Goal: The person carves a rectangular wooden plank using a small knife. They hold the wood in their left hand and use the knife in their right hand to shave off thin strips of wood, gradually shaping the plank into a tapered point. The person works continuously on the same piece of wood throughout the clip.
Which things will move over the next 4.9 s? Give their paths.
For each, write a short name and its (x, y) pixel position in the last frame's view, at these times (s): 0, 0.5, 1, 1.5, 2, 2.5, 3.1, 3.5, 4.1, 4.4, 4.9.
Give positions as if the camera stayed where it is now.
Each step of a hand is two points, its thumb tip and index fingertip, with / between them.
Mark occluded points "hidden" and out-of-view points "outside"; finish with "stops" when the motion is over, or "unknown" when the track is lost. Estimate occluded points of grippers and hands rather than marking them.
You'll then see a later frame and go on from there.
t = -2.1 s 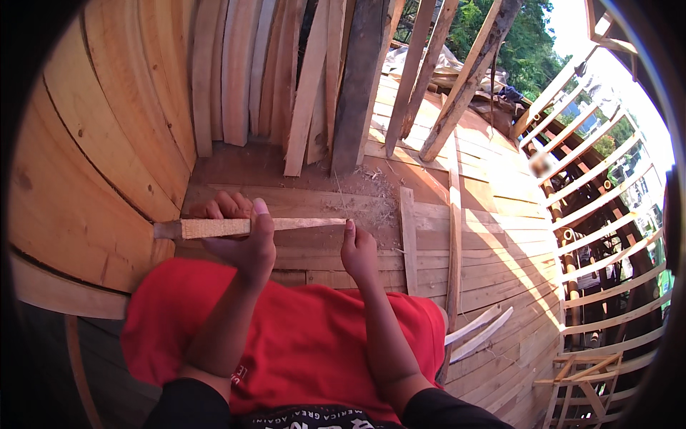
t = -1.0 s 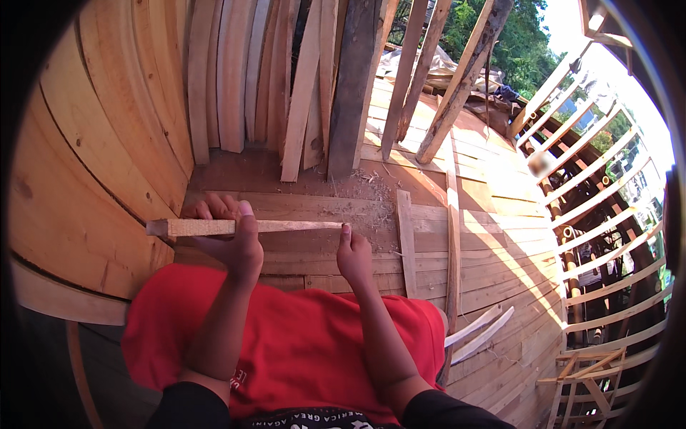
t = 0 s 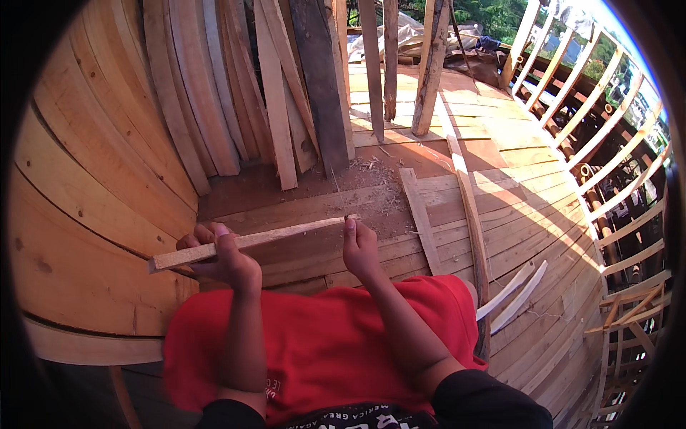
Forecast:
tapered wooden plank: (244, 241) (274, 236) (267, 236) (274, 232) (275, 239) (269, 235) (282, 234) (270, 235) (266, 231) (275, 213) (280, 227)
small knife: (347, 218) (346, 224) (315, 212) (343, 222) (323, 213) (340, 221) (352, 221) (343, 220) (343, 220) (348, 213) (343, 218)
left hand: (221, 227)/(201, 242) (227, 223)/(212, 238) (210, 227)/(204, 241) (215, 221)/(210, 235) (220, 228)/(212, 242) (212, 220)/(205, 235) (223, 220)/(216, 234) (210, 222)/(206, 237) (209, 213)/(189, 222) (252, 207)/(209, 172) (242, 218)/(219, 204)
right hand: (346, 219)/(341, 234) (352, 227)/(354, 243) (331, 230)/(330, 242) (350, 228)/(352, 243) (336, 229)/(334, 245) (347, 225)/(348, 242) (354, 226)/(352, 240) (347, 223)/(345, 240) (350, 225)/(350, 240) stops

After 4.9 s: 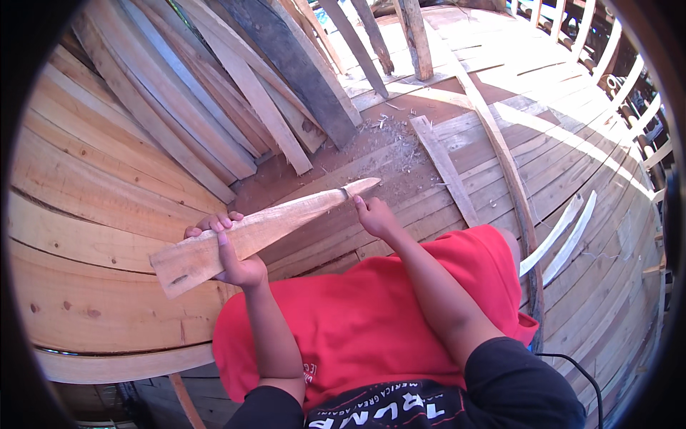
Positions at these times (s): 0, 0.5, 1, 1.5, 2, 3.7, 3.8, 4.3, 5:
tapered wooden plank: (255, 232) (255, 242) (268, 242) (264, 257) (263, 264) (263, 256) (265, 254) (244, 257) (225, 271)
small knife: (347, 194) (338, 204) (351, 193) (347, 209) (333, 216) (345, 209) (348, 204) (331, 216) (335, 215)
left hand: (217, 236)/(197, 230) (214, 263)/(212, 251) (233, 269)/(233, 259) (225, 298)/(227, 280) (233, 307)/(234, 287) (218, 291)/(214, 274) (218, 289)/(215, 272) (211, 282)/(206, 268) (216, 279)/(212, 265)
right hand: (355, 197)/(364, 212) (352, 197)/(357, 217) (366, 196)/(368, 213) (358, 201)/(361, 216) (352, 209)/(357, 226) (355, 208)/(359, 221) (360, 206)/(363, 218) (348, 211)/(355, 227) (350, 208)/(359, 222)

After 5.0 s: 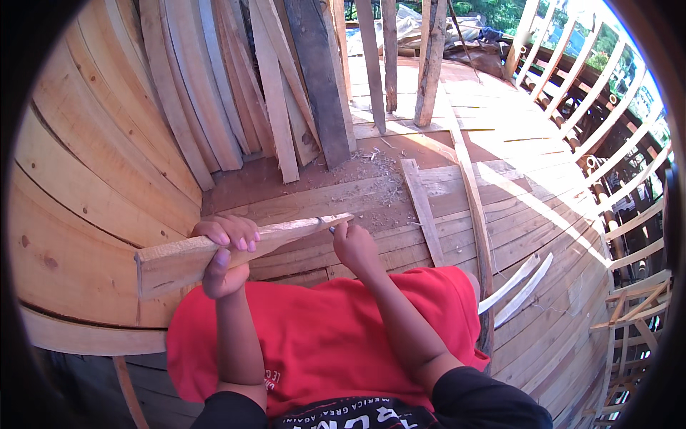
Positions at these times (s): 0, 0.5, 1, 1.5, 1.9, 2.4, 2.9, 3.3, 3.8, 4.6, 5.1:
tapered wooden plank: (238, 249) (246, 255) (219, 251) (236, 249) (224, 245) (237, 261) (245, 266) (221, 238) (244, 229) (238, 224) (252, 234)
small knife: (326, 225) (349, 217) (330, 225) (353, 217) (346, 216) (358, 220) (393, 230) (390, 223) (368, 194) (397, 177) (349, 212)
left hand: (226, 254)/(223, 238) (248, 263)/(247, 249) (233, 254)/(231, 241) (244, 255)/(242, 239) (237, 247)/(236, 236) (261, 255)/(258, 245) (274, 256)/(274, 255) (233, 235)/(230, 220) (229, 236)/(223, 222) (215, 226)/(212, 212) (238, 239)/(233, 222)
right hand: (344, 223)/(346, 238) (362, 222)/(361, 236) (348, 220)/(349, 239) (360, 215)/(362, 234) (358, 218)/(361, 236) (363, 215)/(366, 230) (394, 229)/(402, 235) (375, 224)/(384, 227) (350, 215)/(354, 219) (382, 203)/(379, 205) (356, 218)/(353, 235)

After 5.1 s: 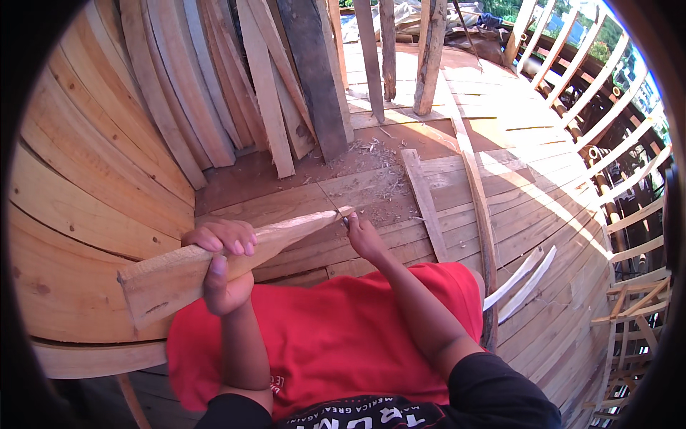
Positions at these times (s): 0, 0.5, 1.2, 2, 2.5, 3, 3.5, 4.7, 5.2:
tapered wooden plank: (232, 257) (230, 258) (235, 261) (223, 256) (218, 258) (213, 265) (237, 268) (237, 272) (230, 273)
small knife: (338, 211) (316, 220) (342, 214) (353, 215) (333, 214) (336, 191) (343, 184) (343, 208) (344, 195)
left hand: (218, 265)/(210, 246) (212, 269)/(203, 251) (228, 273)/(220, 253) (221, 261)/(213, 240) (213, 262)/(205, 243) (218, 265)/(211, 249) (251, 273)/(248, 262) (248, 279)/(245, 268) (250, 280)/(245, 268)
right hand: (346, 217)/(344, 234) (334, 214)/(338, 232) (354, 211)/(358, 225) (353, 220)/(359, 232) (338, 214)/(345, 229) (341, 206)/(343, 225) (351, 204)/(352, 229) (361, 214)/(353, 236) (358, 206)/(355, 231)

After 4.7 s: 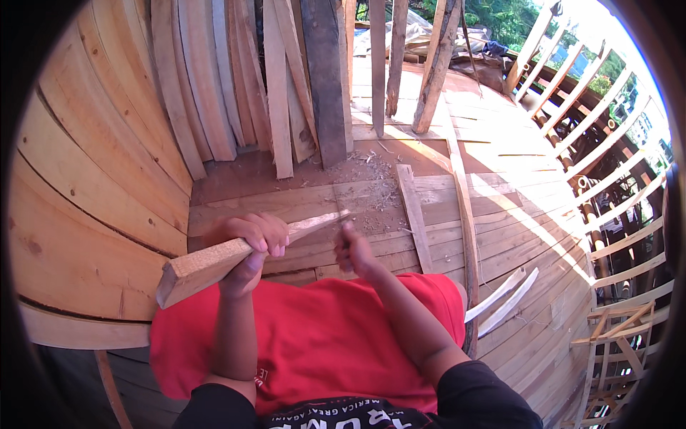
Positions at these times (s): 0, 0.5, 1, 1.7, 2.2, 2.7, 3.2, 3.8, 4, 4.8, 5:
tapered wooden plank: (247, 250) (239, 249) (226, 240) (235, 249) (247, 248) (239, 248) (234, 248) (232, 229) (246, 232) (255, 226) (241, 226)
small knife: (341, 211) (343, 198) (342, 203) (345, 203) (345, 215) (336, 213) (335, 197) (334, 209) (326, 215) (331, 214) (324, 199)
left hand: (257, 257)/(254, 247) (259, 258)/(254, 247) (235, 247)/(230, 236) (252, 255)/(250, 248) (264, 255)/(258, 245) (259, 251)/(252, 244) (255, 252)/(250, 244) (220, 226)/(214, 212) (228, 227)/(221, 212) (222, 223)/(213, 208) (208, 225)/(200, 211)
right hand: (357, 219)/(347, 239) (356, 210)/(350, 234) (340, 211)/(341, 230) (344, 212)/(346, 230) (344, 219)/(346, 232) (339, 217)/(342, 232) (345, 208)/(346, 228) (338, 211)/(342, 230) (337, 214)/(338, 232) (338, 214)/(338, 230) (332, 206)/(332, 226)

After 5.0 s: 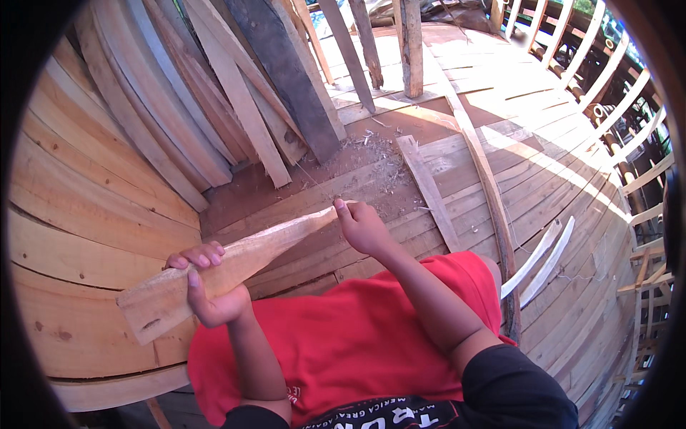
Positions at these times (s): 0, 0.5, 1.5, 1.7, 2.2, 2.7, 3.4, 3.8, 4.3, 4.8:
tapered wooden plank: (229, 266) (237, 265) (247, 271) (236, 273) (246, 274) (232, 279) (234, 261) (238, 263) (240, 268) (234, 273)
small knife: (330, 198) (341, 211) (351, 208) (322, 204) (353, 208) (335, 202) (343, 208) (348, 207) (343, 208) (356, 183)
left hand: (196, 275)/(186, 263) (203, 270)/(191, 256) (218, 281)/(202, 264) (210, 285)/(195, 267) (222, 282)/(205, 263) (215, 287)/(199, 268) (203, 273)/(188, 244) (198, 262)/(163, 241) (206, 258)/(203, 261) (208, 268)/(204, 267)
right hand: (339, 206)/(346, 224) (349, 213)/(359, 229) (352, 211)/(361, 227) (335, 212)/(343, 226) (352, 209)/(359, 224) (344, 205)/(350, 222) (351, 210)/(359, 227) (354, 213)/(359, 230) (360, 210)/(351, 234) (367, 195)/(359, 221)

